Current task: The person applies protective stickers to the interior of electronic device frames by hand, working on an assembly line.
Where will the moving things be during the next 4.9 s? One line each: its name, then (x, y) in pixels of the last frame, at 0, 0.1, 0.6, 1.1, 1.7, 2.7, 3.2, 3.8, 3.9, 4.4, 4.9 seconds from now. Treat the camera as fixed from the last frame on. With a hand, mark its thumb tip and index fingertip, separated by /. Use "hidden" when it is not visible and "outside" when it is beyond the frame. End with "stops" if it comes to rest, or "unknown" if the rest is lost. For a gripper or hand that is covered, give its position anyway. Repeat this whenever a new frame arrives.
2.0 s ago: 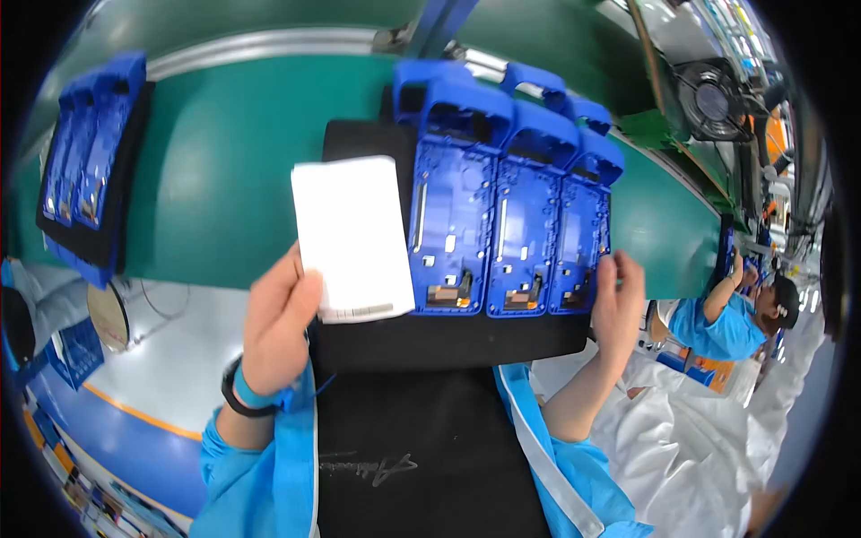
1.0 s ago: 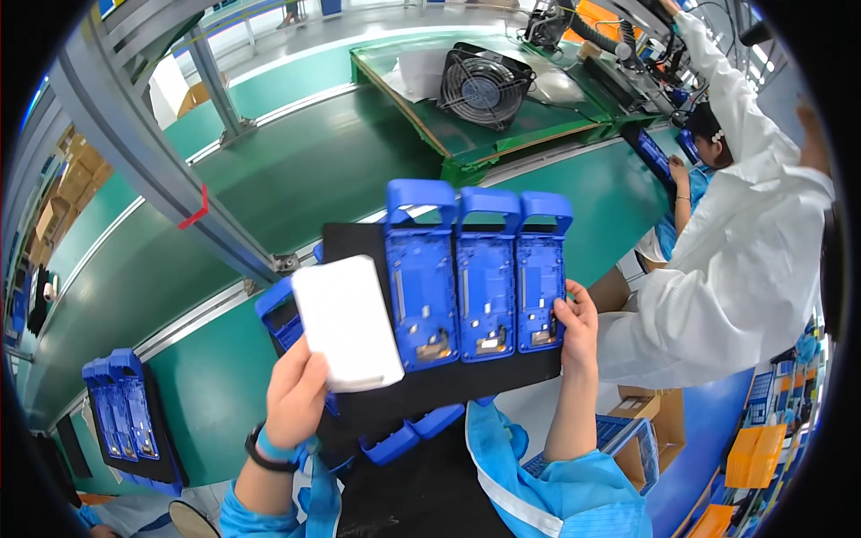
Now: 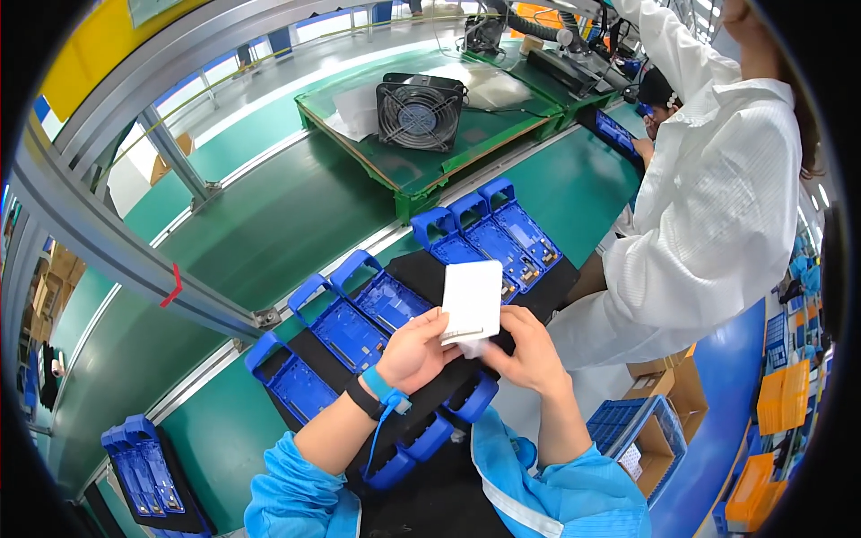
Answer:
white sticker backing sheet: (472, 301) (471, 292) (425, 321) (370, 365) (303, 400) (330, 394) (303, 394) (286, 415) (276, 424) (270, 429) (273, 430)
black foam tray with three blue frames: (491, 258) (491, 249) (514, 232) (515, 232) (540, 200) (532, 200) stops
black foam tray with three blue frames: (357, 339) (357, 339) (357, 339) (357, 339) (357, 339) (357, 339) (357, 339) (367, 382) (366, 388) (381, 385) (381, 385)
left hand: (446, 313)/(467, 307) (445, 305)/(468, 299) (392, 341)/(415, 326) (337, 388)/(358, 368) (290, 429)/(302, 413) (318, 427)/(336, 413) (294, 427)/(308, 410) (278, 440)/(291, 429) (271, 446)/(284, 437) (268, 456)/(283, 452) (269, 459)/(286, 453)
right hand: (485, 346)/(490, 318) (489, 339)/(491, 312) (550, 304)/(548, 293) (458, 277)/(485, 246) (562, 239)/(571, 226) (381, 426)/(369, 421) (412, 380)/(408, 381) (446, 343)/(450, 347) (444, 351)/(446, 351) (421, 359)/(421, 356) (419, 359)/(419, 357)

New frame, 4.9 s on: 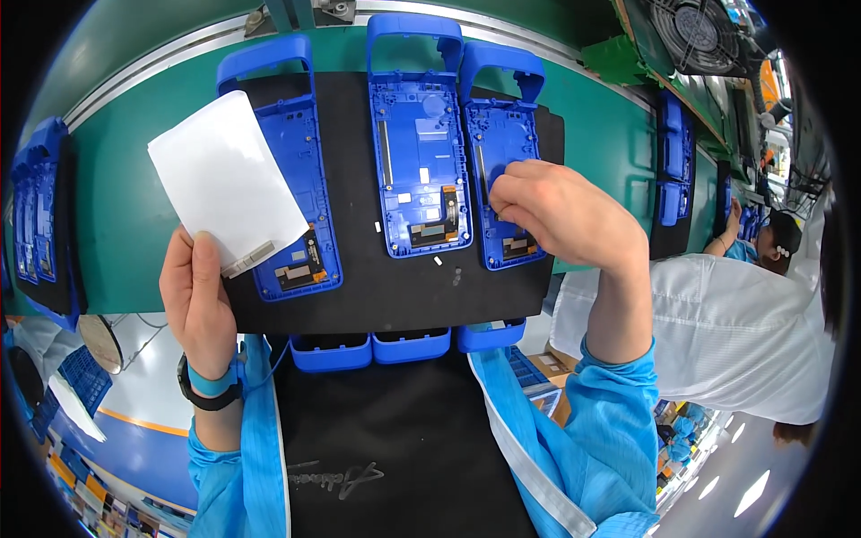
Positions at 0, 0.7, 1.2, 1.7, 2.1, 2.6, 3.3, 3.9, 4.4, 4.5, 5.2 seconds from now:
white sticker backing sheet: (226, 183) (225, 182) (215, 171) (227, 169) (230, 171) (364, 165) (371, 176) (222, 178) (228, 172) (226, 173) (218, 184)
left hand: (195, 235)/(226, 229) (193, 237)/(223, 225) (173, 250)/(198, 218) (182, 248)/(209, 211) (184, 245)/(211, 211) (315, 229)/(318, 256) (327, 231)/(344, 249) (189, 237)/(225, 225) (193, 229)/(231, 223) (191, 230)/(230, 224) (184, 243)/(222, 235)
right hand: (509, 212)/(510, 208) (517, 215)/(520, 210) (534, 226)/(541, 224) (534, 228)/(541, 227) (533, 267)/(531, 215) (460, 274)/(469, 249) (408, 269)/(408, 265) (435, 184)/(432, 179) (431, 187)/(430, 178) (432, 187)/(434, 179) (450, 207)/(453, 206)

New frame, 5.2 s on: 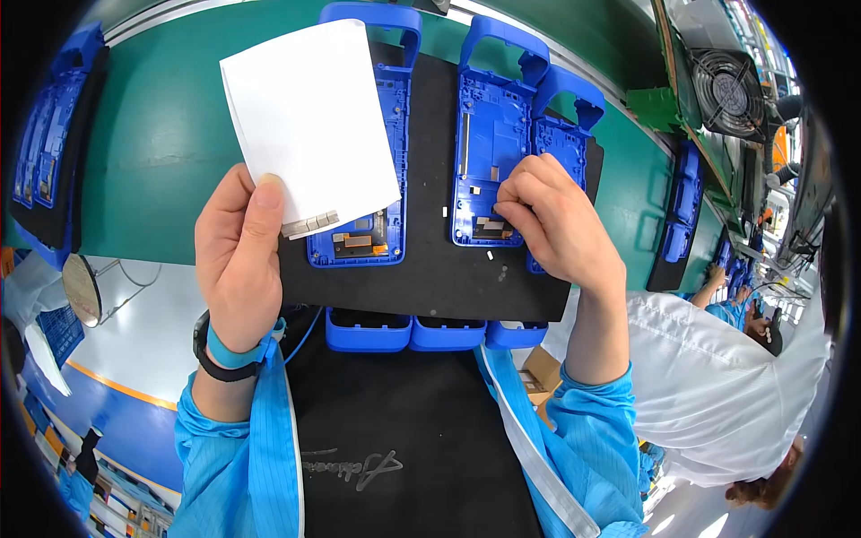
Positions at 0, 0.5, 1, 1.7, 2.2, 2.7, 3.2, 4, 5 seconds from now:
white sticker backing sheet: (311, 126) (303, 131) (407, 146) (230, 107) (248, 136) (256, 138) (265, 139) (267, 136) (311, 102)
black foam tray with three blue frames: (439, 179) (439, 179) (439, 179) (439, 179) (439, 179) (439, 179) (439, 179) (439, 179) (441, 162)
left hand: (259, 179)/(295, 182) (251, 185)/(288, 184) (371, 204)/(376, 223) (199, 158)/(232, 143) (222, 181)/(255, 185) (231, 179)/(264, 181) (237, 180)/(272, 178) (231, 180)/(271, 174) (266, 139)/(293, 115)
right hand: (509, 205)/(512, 205) (515, 224)/(509, 204) (447, 246)/(451, 227) (416, 183)/(412, 178) (382, 190)/(382, 188) (376, 193)/(375, 186) (408, 202)/(409, 198) (408, 213)/(406, 208) (565, 215)/(575, 207)

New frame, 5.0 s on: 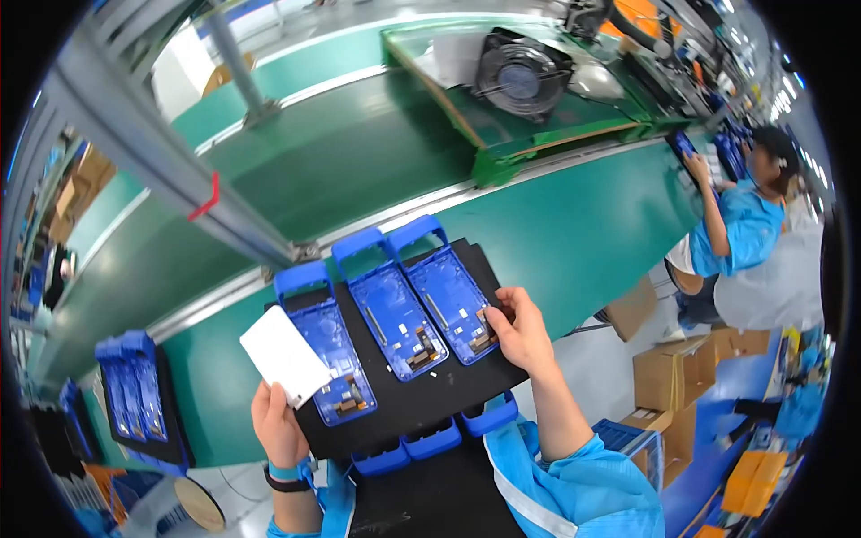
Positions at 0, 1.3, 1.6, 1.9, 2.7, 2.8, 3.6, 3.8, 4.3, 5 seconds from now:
white sticker backing sheet: (285, 355) (501, 323) (389, 315) (388, 311) (336, 326) (324, 333) (338, 350) stops
black foam tray with three blue frames: (390, 336) (603, 254) (623, 221) stops
left hand: (273, 383)/(282, 364) (471, 335)/(484, 337) (370, 342)/(386, 335) (373, 345)/(382, 348) (331, 347)/(349, 352) (323, 363)/(339, 366) (344, 385)/(351, 392) stops
right hand: (489, 310)/(498, 296) (605, 330)/(608, 319) (669, 251)/(670, 247) (478, 317)/(476, 305) (433, 356)/(433, 355) (457, 325)/(458, 324) (460, 308)/(461, 307) (460, 309)/(462, 307) (459, 310)/(462, 308) (466, 308)/(467, 305)

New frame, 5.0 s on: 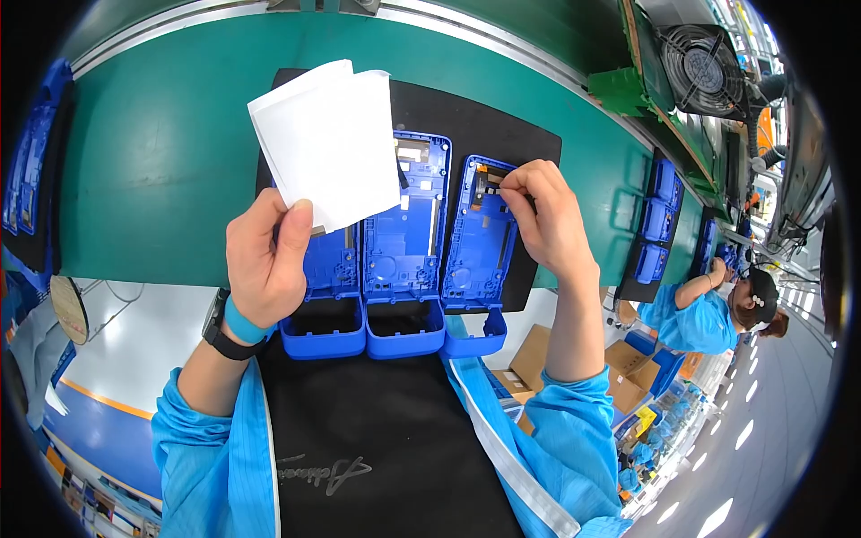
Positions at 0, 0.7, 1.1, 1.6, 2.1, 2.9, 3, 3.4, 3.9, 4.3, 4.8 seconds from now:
white sticker backing sheet: (326, 145) (323, 146) (324, 143) (323, 144) (331, 147) (355, 153) (342, 161) (218, 137) (174, 147) (172, 147) (164, 145)
left hand: (302, 207)/(303, 220) (301, 205)/(303, 220) (300, 202)/(301, 220) (301, 205)/(302, 221) (304, 202)/(309, 216) (335, 211)/(341, 233) (314, 202)/(324, 227) (200, 177)/(226, 190) (159, 186)/(179, 196) (159, 187)/(178, 197) (146, 187)/(167, 190)

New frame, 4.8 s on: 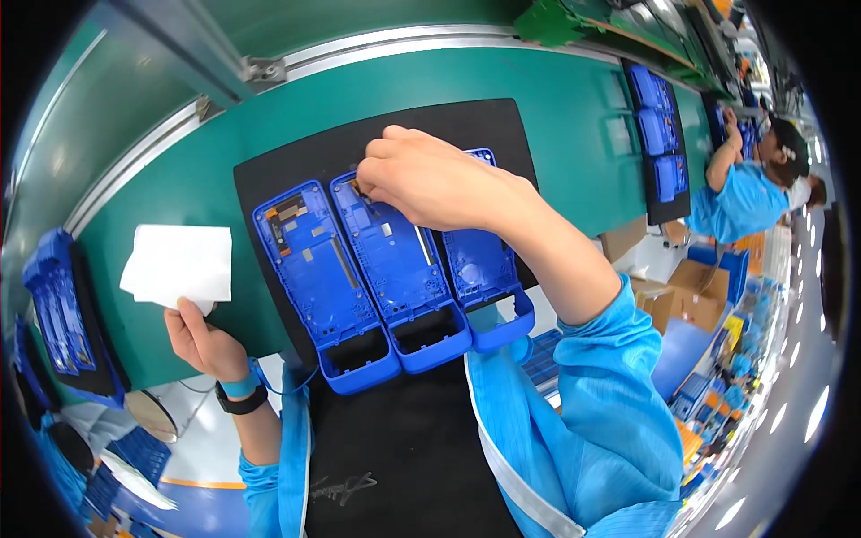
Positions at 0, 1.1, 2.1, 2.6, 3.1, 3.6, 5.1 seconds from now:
white sticker backing sheet: (178, 265) (179, 263) (177, 261) (177, 262) (180, 266) (270, 275) hidden
black foam tray with three blue frames: (394, 242) (394, 242) (394, 242) (394, 242) (394, 242) (391, 233) (762, 168)
left hand: (178, 302)/(196, 297) (175, 301)/(195, 298) (175, 299)/(195, 293) (177, 300)/(194, 292) (173, 306)/(184, 290) (238, 304)/(254, 275) (232, 303)/(227, 295)
right hand: (376, 192)/(377, 186) (373, 195)/(378, 189) (398, 200)/(405, 194) (398, 201)/(405, 196) (443, 163)/(450, 144) (513, 206)/(538, 181) unknown

